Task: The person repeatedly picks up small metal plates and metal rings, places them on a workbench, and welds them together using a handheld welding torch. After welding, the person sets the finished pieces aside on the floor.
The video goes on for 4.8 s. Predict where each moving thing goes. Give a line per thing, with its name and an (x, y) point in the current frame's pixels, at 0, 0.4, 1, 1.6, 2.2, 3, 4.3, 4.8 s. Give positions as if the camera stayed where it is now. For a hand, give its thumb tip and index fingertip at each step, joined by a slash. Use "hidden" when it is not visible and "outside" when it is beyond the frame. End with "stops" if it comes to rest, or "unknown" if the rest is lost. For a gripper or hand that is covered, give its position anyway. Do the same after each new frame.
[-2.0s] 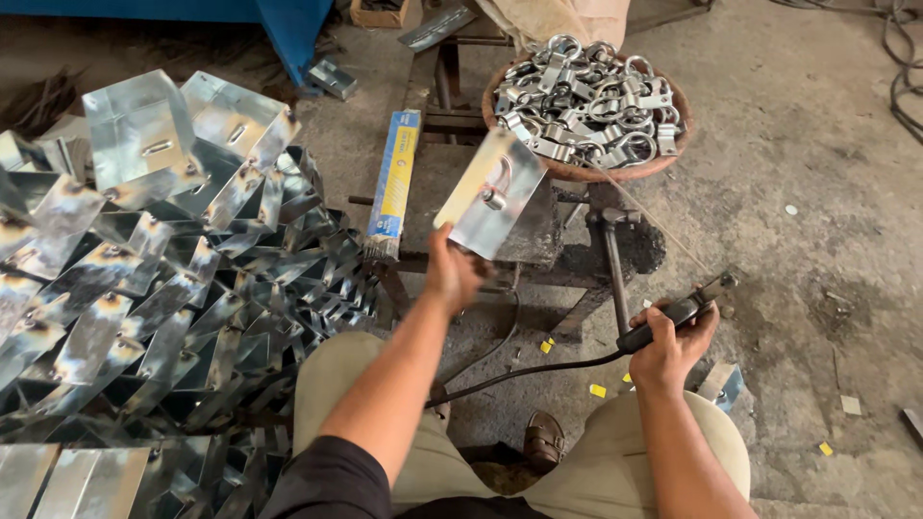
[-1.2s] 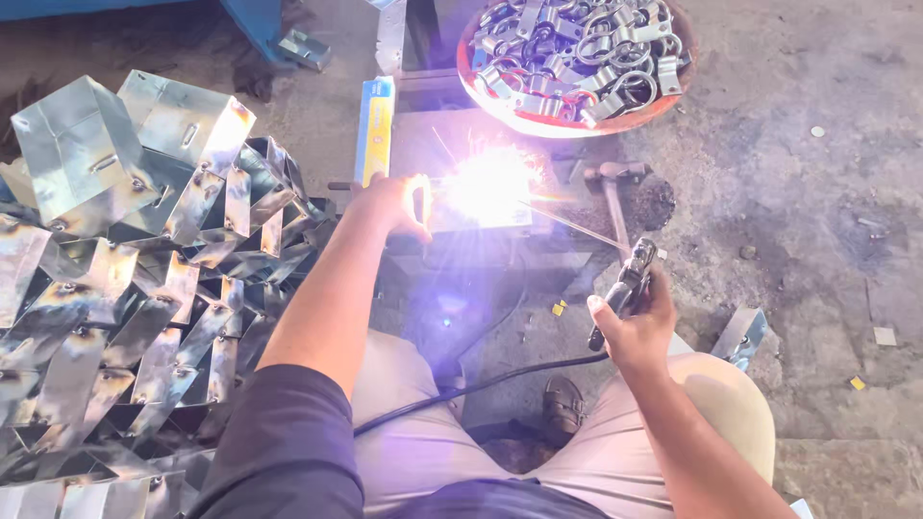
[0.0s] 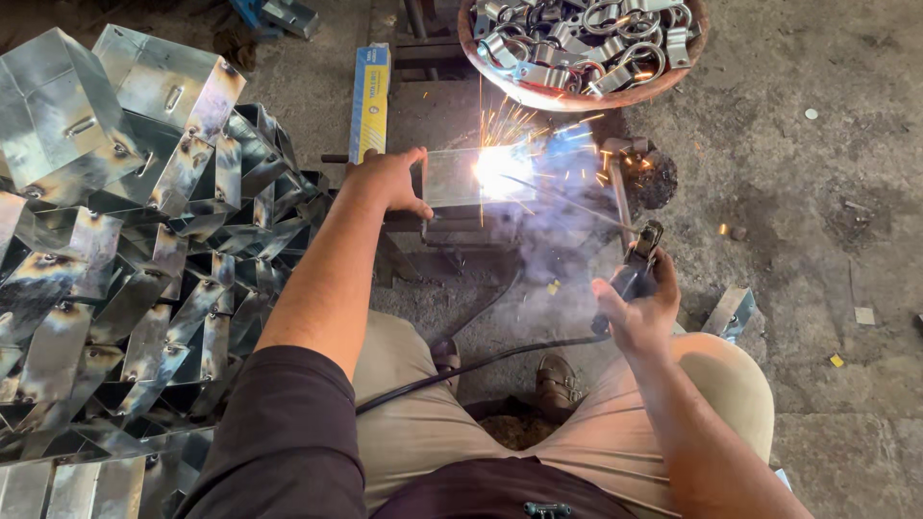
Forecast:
welding electrode holder: (630, 277) (638, 269) (461, 341) (430, 331) (432, 329) (458, 316) (781, 435) (781, 435)
metal box plate with ring: (477, 176) (476, 178) (461, 187) (461, 187) (461, 187) (461, 187) (589, 239) outside
left hand: (425, 221)/(420, 160) (427, 225)/(416, 155) (501, 284)/(506, 297) (517, 321)/(519, 313) (521, 325)/(523, 310) (517, 330)/(519, 306) (628, 285)/(688, 223) (764, 330)/(790, 262)
right hand: (596, 282)/(632, 250) (607, 272)/(644, 245) (465, 369)/(474, 323) (436, 354)/(432, 310) (441, 352)/(434, 309) (463, 334)/(463, 298) (774, 427)/(770, 445) (889, 433)/(872, 444)

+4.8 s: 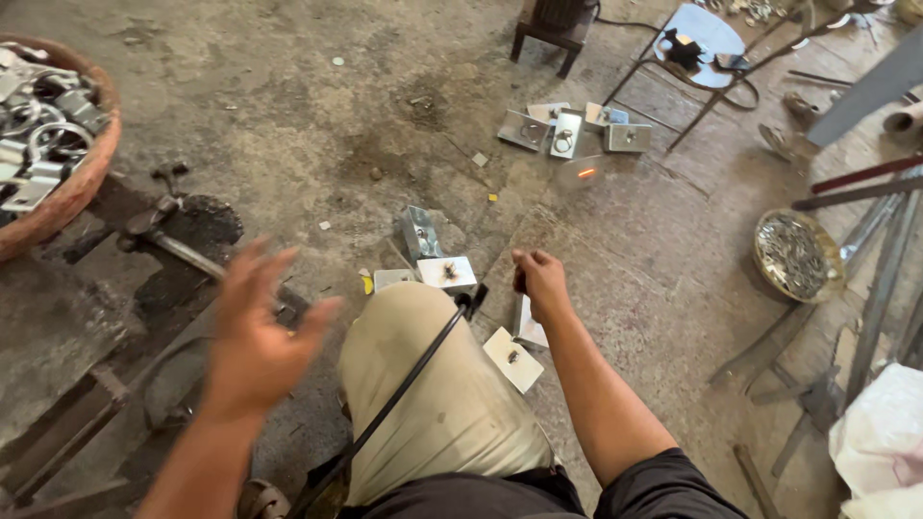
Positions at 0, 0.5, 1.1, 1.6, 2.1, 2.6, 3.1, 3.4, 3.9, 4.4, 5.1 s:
slotted metal box plate: hidden hidden hidden hidden outside outside (33, 457) (23, 462) (120, 420) (65, 451) (7, 469)
metal ring with clasp: hidden hidden hidden hidden hidden hidden hidden hidden hidden (29, 222) (79, 421)
left hand: (329, 306)/(285, 252) outside unknown
right hand: (514, 252)/(516, 265) (293, 224)/(299, 238) (222, 288)/(231, 290) (202, 341)/(206, 332) (194, 372)/(198, 361) (178, 382)/(176, 364) (159, 438)/(146, 387) (150, 423)/(146, 392) (148, 408)/(145, 379) (154, 339)/(162, 285) (151, 441)/(137, 436)

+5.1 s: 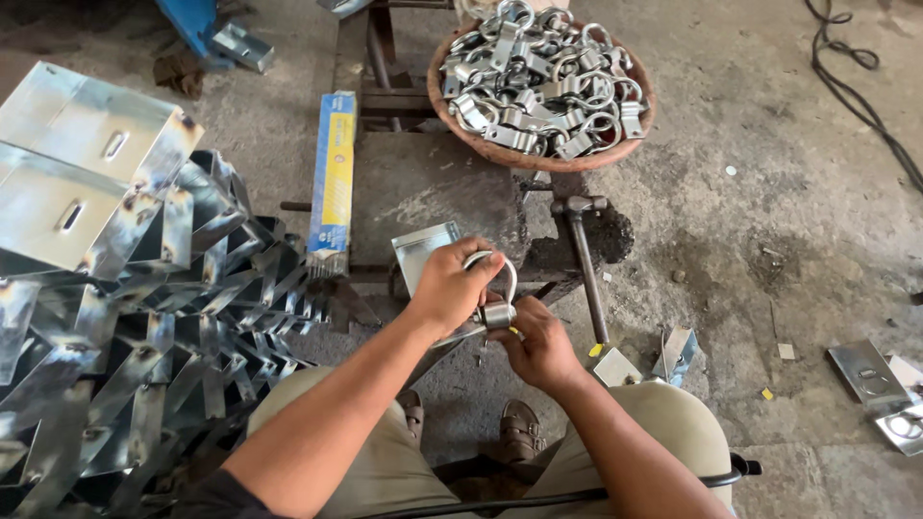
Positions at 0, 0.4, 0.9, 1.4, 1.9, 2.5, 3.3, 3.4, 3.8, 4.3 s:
welding electrode holder: (743, 467) (743, 467) (743, 467) (743, 467) (743, 467) hidden hidden hidden (707, 464) (826, 397)
slotted metal box plate: (433, 274) (453, 292) (461, 288) (470, 283) (472, 282) (467, 275) (425, 216) (404, 216) (396, 211) (389, 206)
metal ring with clasp: (492, 288) (444, 261) (449, 261) (457, 255) (457, 256) (450, 260) (425, 226) (398, 209) hidden hidden
metal-handled hammer: (586, 259) (586, 251) (590, 255) (679, 333) (725, 376) (584, 264) (571, 251) stops
left hand: (502, 259)/(502, 264) (447, 234)/(448, 234) (445, 242)/(446, 224) (453, 234)/(439, 226) (449, 234)/(434, 225) (440, 239)/(428, 225) (419, 242)/(416, 217) (400, 218)/(394, 194) unknown
right hand: (497, 334)/(495, 324) (569, 284)/(601, 253) (588, 292)/(604, 276) (584, 356)/(584, 345) (618, 376)/(619, 345) (604, 310)/(621, 291) (630, 299)/(641, 280) (657, 329)/(664, 310) (673, 435)/(652, 451) (792, 375)/(783, 364)

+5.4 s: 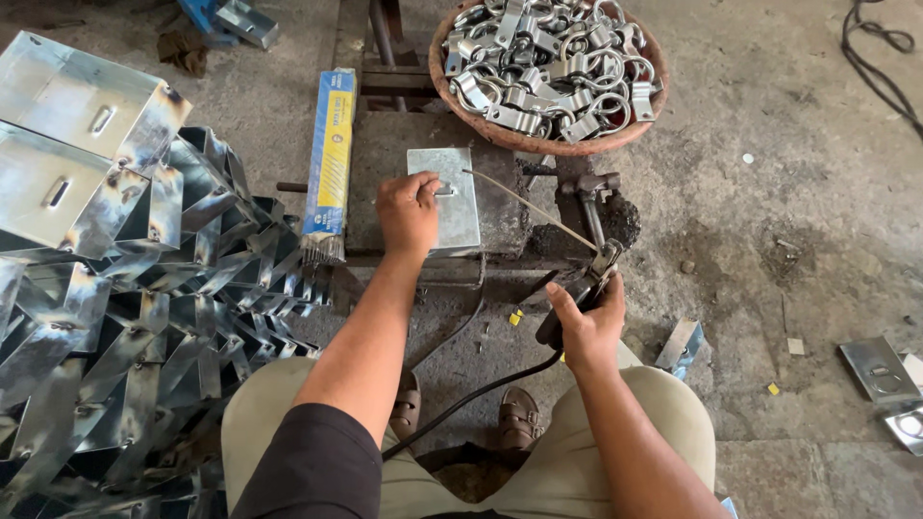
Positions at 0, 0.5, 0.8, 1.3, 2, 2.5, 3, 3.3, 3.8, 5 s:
welding electrode holder: (580, 293) (573, 296) (567, 296) (563, 296) (560, 295) (559, 296) (586, 294) (603, 290) (606, 297) (604, 298)
slotted metal box plate: (446, 199) (446, 186) (445, 185) (444, 186) (444, 184) (445, 184) (446, 184) (449, 190) (439, 187) (456, 218)
metal ring with clasp: (444, 190) (445, 178) (446, 177) (444, 177) hidden hidden (449, 178) (450, 181) (440, 175) (459, 215)
left hand: (429, 183)/(433, 178) (431, 173)/(433, 167) (435, 172)/(433, 168) (436, 172)/(434, 167) (431, 170)/(431, 167) (432, 175)/(431, 165) (437, 170)/(432, 167) (426, 171)/(414, 162) (478, 228)/(406, 194) (393, 264)/(379, 187)
right hand: (552, 287)/(581, 272) (544, 293)/(571, 282) (539, 296)/(564, 276) (534, 297)/(558, 277) (529, 296)/(558, 289) (531, 299)/(559, 290) (568, 284)/(587, 277) (589, 274)/(606, 272) (598, 272)/(613, 267) (577, 295)/(602, 270)

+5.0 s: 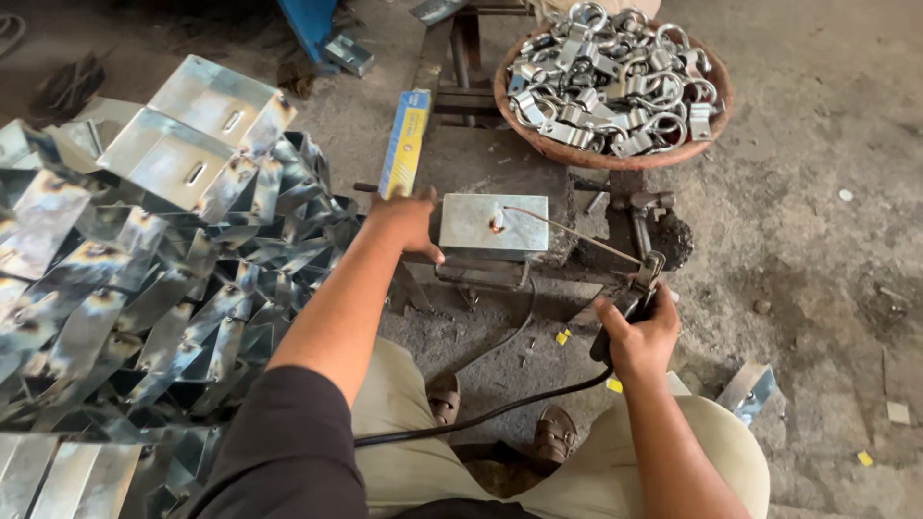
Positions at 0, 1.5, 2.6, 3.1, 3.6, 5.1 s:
welding electrode holder: (627, 306) (628, 301) (579, 303) (380, 342) (353, 337) (385, 341)
left hand: (436, 263)/(430, 195) (444, 260)/(439, 191) (496, 293)/(477, 276) (560, 387)/(552, 378) (563, 391)/(558, 380) (554, 400)/(553, 383)
right hand: (602, 302)/(630, 281) (600, 304)/(622, 283) (569, 313)/(607, 277) (461, 374)/(474, 331) (454, 364)/(457, 321) (470, 362)/(473, 317)

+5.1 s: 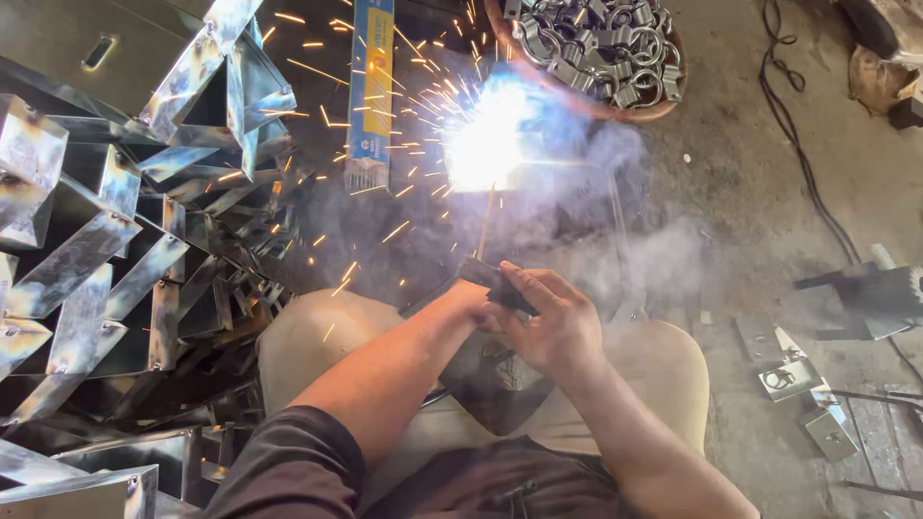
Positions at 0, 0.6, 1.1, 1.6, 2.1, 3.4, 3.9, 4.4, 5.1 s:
welding electrode holder: (500, 285) (752, 336) (671, 398) (661, 371) (661, 371) hidden hidden hidden hidden
slotted metal box plate: (500, 159) (500, 159) (505, 149) (623, 176) (779, 390) hidden hidden hidden hidden
metal ring with clasp: (513, 159) (513, 159) (508, 148) (643, 268) (783, 392) hidden hidden hidden hidden
slotted metal box plate: hidden hidden hidden hidden hidden outside outside outside (483, 182)
left hand: (519, 344)/(510, 328) (491, 398)/(491, 379) (461, 173)/(455, 122) (584, 230)/(619, 147) (740, 402)/(777, 326) (218, 58)/(165, 13) outside outside (507, 198)/(483, 203)
right hand: (495, 308)/(504, 263) (798, 315)/(758, 308) (628, 407)/(623, 405) (673, 436)/(669, 447) (714, 457)/(708, 464) unknown

